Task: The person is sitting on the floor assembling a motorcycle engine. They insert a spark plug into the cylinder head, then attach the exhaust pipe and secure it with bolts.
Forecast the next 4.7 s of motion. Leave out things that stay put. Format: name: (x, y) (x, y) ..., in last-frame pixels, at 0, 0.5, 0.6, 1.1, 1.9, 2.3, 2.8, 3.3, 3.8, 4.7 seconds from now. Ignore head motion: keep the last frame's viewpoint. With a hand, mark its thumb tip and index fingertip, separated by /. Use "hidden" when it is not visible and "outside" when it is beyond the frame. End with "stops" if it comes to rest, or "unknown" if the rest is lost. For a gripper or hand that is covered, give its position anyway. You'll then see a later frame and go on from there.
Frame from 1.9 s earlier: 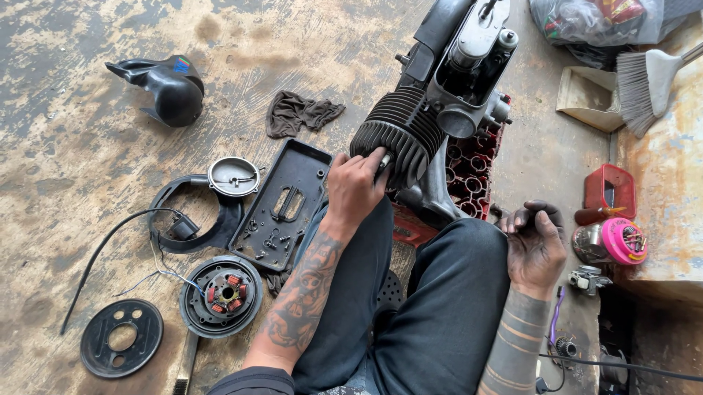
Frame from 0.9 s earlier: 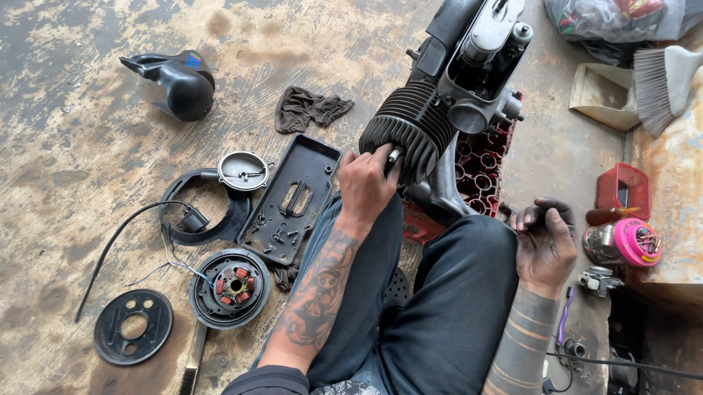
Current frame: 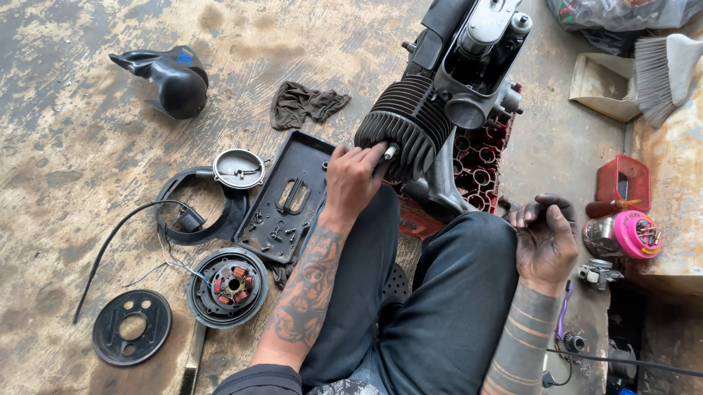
left hand: (382, 161)/(383, 142) (388, 155)/(382, 145) (388, 157)/(383, 148) (392, 159)/(390, 139) (393, 158)/(396, 137) (394, 154)/(389, 145) (393, 158)/(398, 144) (392, 155)/(386, 138) stops

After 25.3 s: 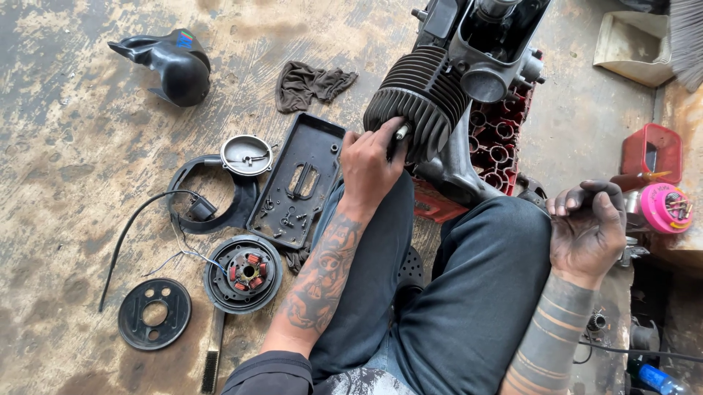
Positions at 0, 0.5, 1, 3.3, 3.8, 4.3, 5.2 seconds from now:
white spark plug: (402, 132) (401, 132) (406, 135) (423, 131) (423, 131) (380, 118) (504, 150)
left hand: (400, 139)/(400, 117) (400, 139)/(400, 117) (408, 144)/(403, 124) (316, 194)/(318, 154) unknown
right hand: (601, 197)/(592, 187) (603, 197)/(593, 187) (601, 202)/(594, 192) (514, 190)/(505, 180) (601, 233)/(588, 222) (668, 304)/(653, 291) (575, 286)/(580, 274)

